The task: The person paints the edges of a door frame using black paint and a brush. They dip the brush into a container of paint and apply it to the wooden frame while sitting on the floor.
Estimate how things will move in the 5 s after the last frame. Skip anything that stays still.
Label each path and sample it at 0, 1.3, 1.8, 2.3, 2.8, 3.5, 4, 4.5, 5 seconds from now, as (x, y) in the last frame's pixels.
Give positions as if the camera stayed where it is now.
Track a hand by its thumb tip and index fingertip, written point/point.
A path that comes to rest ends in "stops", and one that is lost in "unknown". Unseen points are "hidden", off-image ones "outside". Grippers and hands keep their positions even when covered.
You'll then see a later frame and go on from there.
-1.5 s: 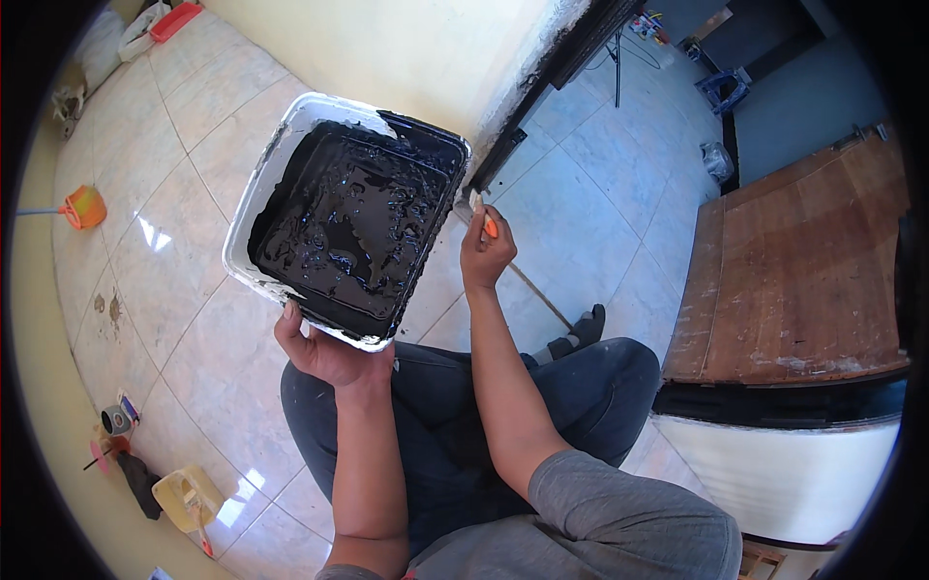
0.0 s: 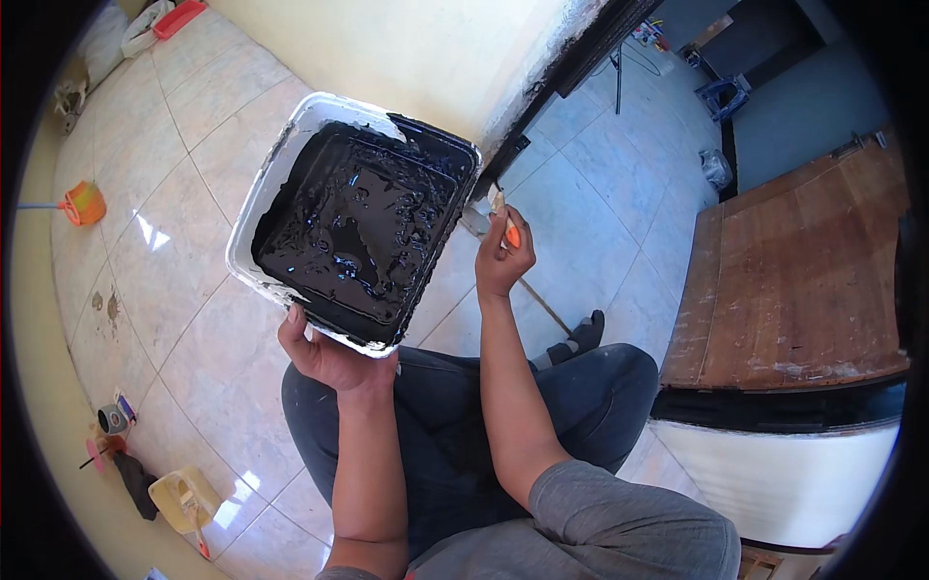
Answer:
orange-tipped paintbrush with black bristles: (499, 207) (497, 210) (521, 185) (555, 170) (567, 169) (544, 190) (518, 190) (539, 184) (514, 198)
right hand: (502, 213)/(503, 210) (495, 211)/(500, 206) (518, 197)/(526, 190) (547, 181)/(554, 172) (573, 168)/(567, 171) (540, 191)/(542, 190) (513, 194)/(519, 189) (536, 190)/(540, 186) (514, 200)/(518, 198)

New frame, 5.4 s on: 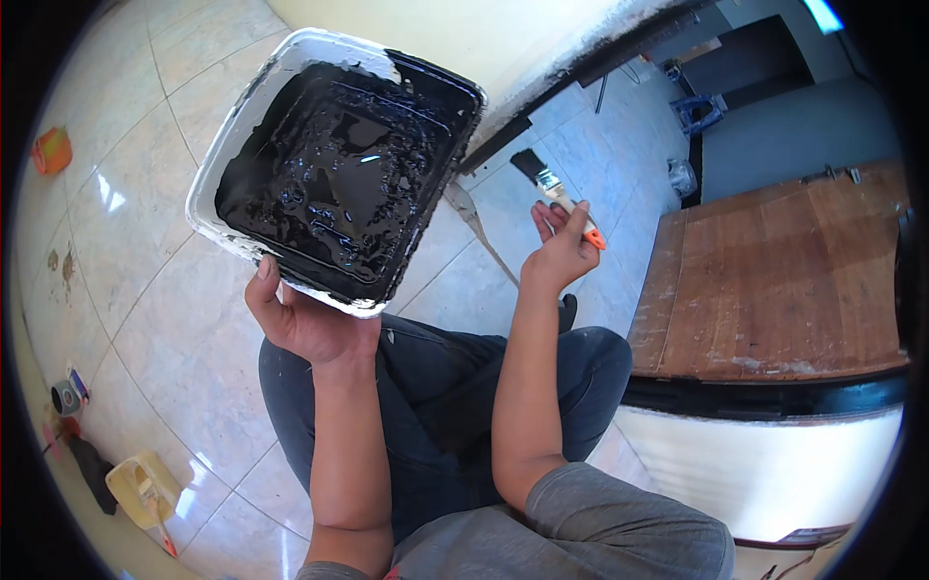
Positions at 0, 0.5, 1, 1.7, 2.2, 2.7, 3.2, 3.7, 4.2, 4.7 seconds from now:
orange-tipped paintbrush with black bristles: (557, 196) (591, 170) (399, 155) (444, 153) (497, 199) (499, 214) (459, 197) (484, 173) (472, 182) (460, 201)
left hand: (259, 264)/(291, 198) (284, 255)/(317, 193) (289, 253)/(327, 192) (311, 250)/(314, 186) (294, 249)/(311, 193) (280, 252)/(304, 196) (268, 254)/(296, 196) stops
right hand: (585, 204)/(565, 205) (674, 155)/(638, 167) (372, 153)/(407, 165) (465, 133)/(456, 146) (535, 223)/(511, 208) (500, 241)/(494, 222) (448, 219)/(459, 211) (465, 203)/(480, 189) (453, 209)/(468, 193) (449, 222)/(460, 213)

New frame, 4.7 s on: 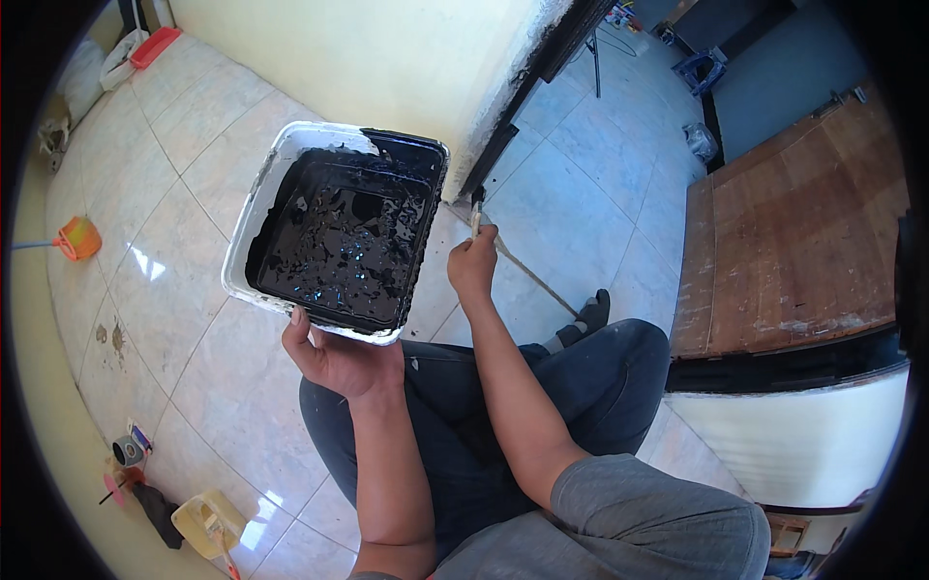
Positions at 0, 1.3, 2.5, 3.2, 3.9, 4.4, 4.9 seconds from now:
orange-tipped paintbrush with black bristles: (476, 220) (509, 173) (482, 224) (486, 212) (480, 215) (489, 207) (497, 209)
right hand: (469, 243)/(479, 232) (502, 202)/(511, 191) (484, 241)/(488, 231) (490, 229)/(495, 224) (486, 229)/(490, 225) (493, 223)/(495, 217) (498, 223)/(499, 219)

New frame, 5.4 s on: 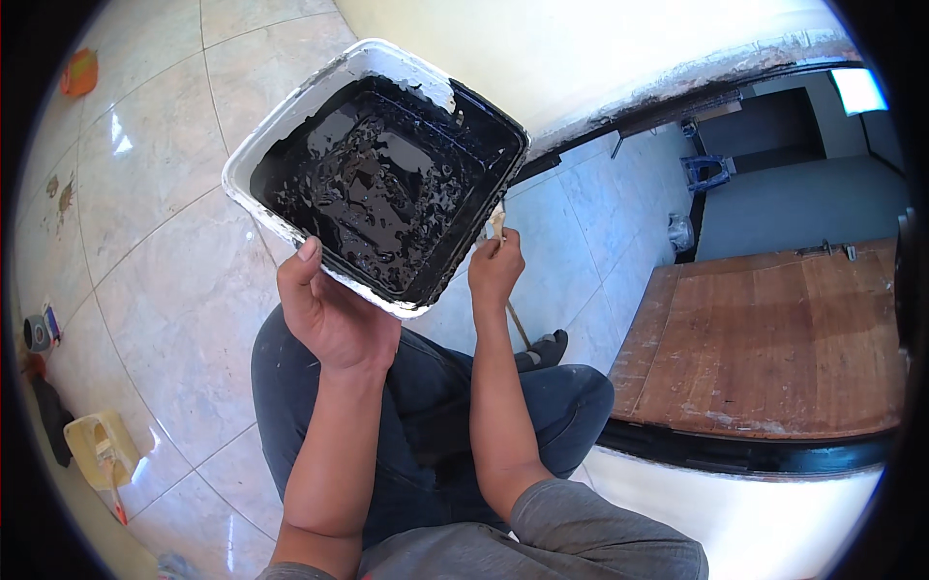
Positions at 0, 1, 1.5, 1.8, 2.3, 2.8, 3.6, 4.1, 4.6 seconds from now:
orange-tipped paintbrush with black bristles: (498, 222) (507, 217) (494, 223) (498, 219) (495, 223) (488, 222) (498, 224) (502, 222) (517, 219)
right hand: (495, 238)/(495, 233) (501, 233)/(502, 233) (494, 238)/(494, 233) (494, 234)/(494, 229) (495, 238)/(492, 235) (490, 237)/(489, 234) (495, 239)/(493, 235) (501, 235)/(498, 232) (514, 235)/(511, 231)

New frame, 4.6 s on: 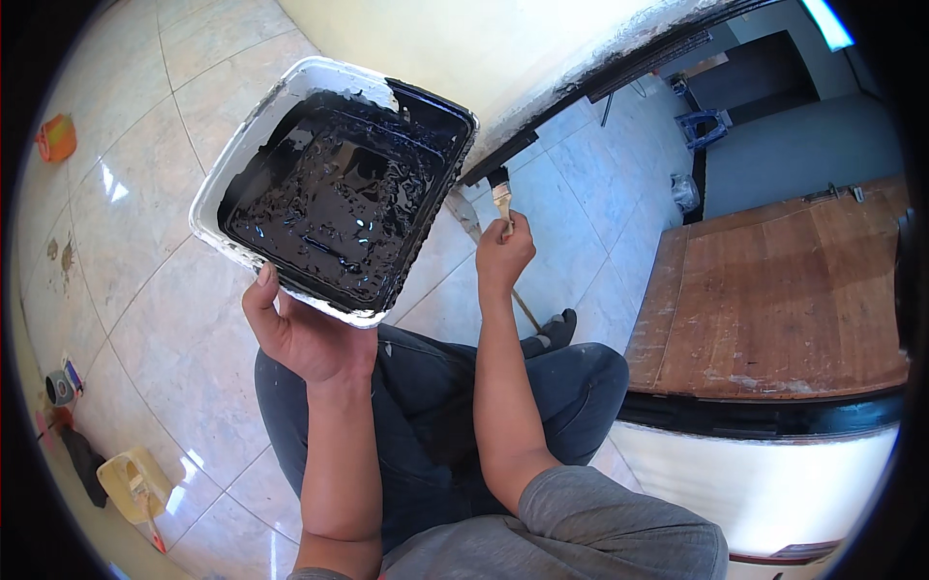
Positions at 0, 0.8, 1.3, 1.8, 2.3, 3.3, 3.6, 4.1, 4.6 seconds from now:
square plastic paint container: (334, 190) (340, 189) (335, 190) (337, 190) (328, 181) (317, 171) (330, 172) stops
orange-tipped paintbrush with black bristles: (504, 204) (497, 203) (509, 199) (498, 206) (493, 205) (515, 178) (513, 193) (506, 198) (514, 183)
left hand: (256, 271)/(299, 208) (258, 268)/(299, 205) (254, 271)/(292, 208) (256, 271)/(292, 208) (249, 268)/(280, 206) (269, 253)/(291, 179) (284, 248)/(307, 173) (274, 245)/(298, 173) (275, 244)/(303, 173)
right hand: (503, 221)/(500, 217) (497, 224)/(500, 216) (507, 225)/(510, 215) (498, 224)/(500, 217) (492, 226)/(495, 216) (504, 209)/(519, 194) (504, 222)/(517, 209) (504, 224)/(509, 209) (508, 213)/(516, 197)

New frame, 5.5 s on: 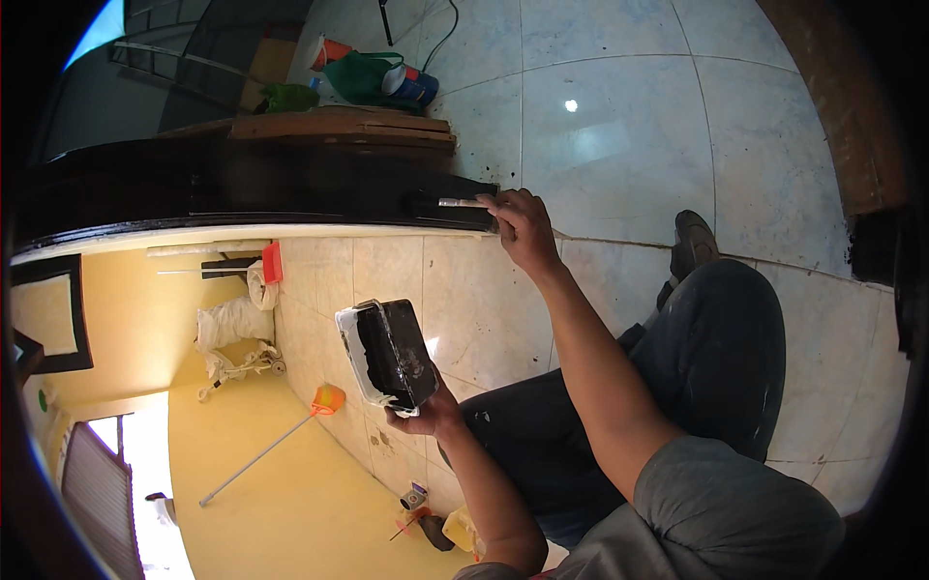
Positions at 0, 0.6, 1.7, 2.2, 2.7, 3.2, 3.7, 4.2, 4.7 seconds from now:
orange-tipped paintbrush with black bristles: (467, 203) (489, 207) (518, 212) (521, 213) (493, 206) (472, 199) (489, 207) (521, 203) (493, 206)
right hand: (498, 216)/(479, 200) (527, 227)/(506, 203) (538, 222)/(536, 216) (540, 218)/(539, 219) (518, 219)/(507, 207) (508, 213)/(493, 198) (519, 225)/(504, 205) (539, 213)/(536, 204) (509, 212)/(512, 210)

